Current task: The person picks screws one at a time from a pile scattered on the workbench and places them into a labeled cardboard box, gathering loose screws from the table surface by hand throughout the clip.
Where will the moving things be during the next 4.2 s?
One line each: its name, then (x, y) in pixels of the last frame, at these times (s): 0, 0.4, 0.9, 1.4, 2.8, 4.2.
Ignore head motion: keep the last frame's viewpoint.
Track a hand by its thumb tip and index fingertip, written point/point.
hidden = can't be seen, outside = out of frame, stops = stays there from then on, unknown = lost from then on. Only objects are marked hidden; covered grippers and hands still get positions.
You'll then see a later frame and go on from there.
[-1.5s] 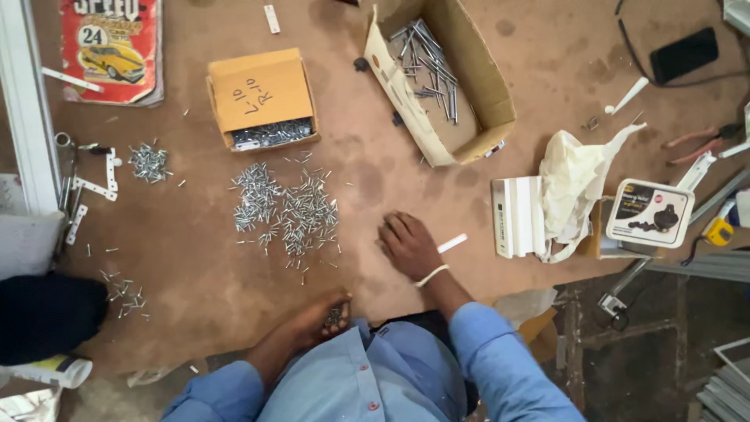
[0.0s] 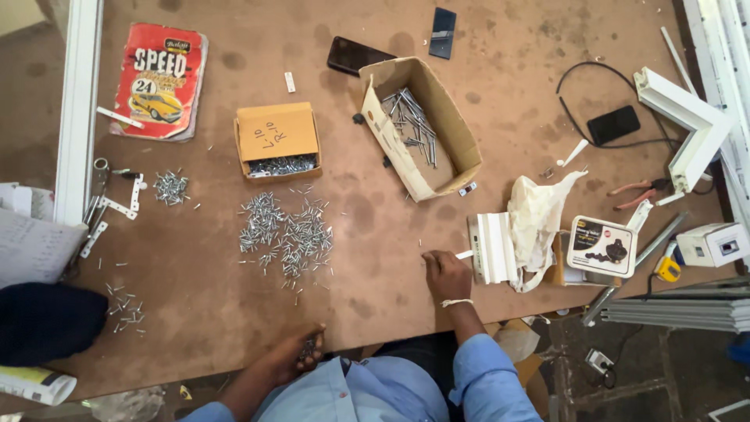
handful of small silver screws: (307, 349) (289, 349) (247, 346) (255, 329) (343, 299) (310, 387)
left hand: (323, 325)/(317, 344) (305, 324)/(300, 342) (265, 314)/(261, 334) (272, 302)/(268, 322) (354, 273)/(363, 290) (308, 355)/(316, 375)
right hand: (426, 251)/(432, 252) (430, 262)/(433, 258) (422, 256)/(428, 249) (447, 246)/(445, 247) (403, 252)/(409, 252) (339, 216)/(341, 224)

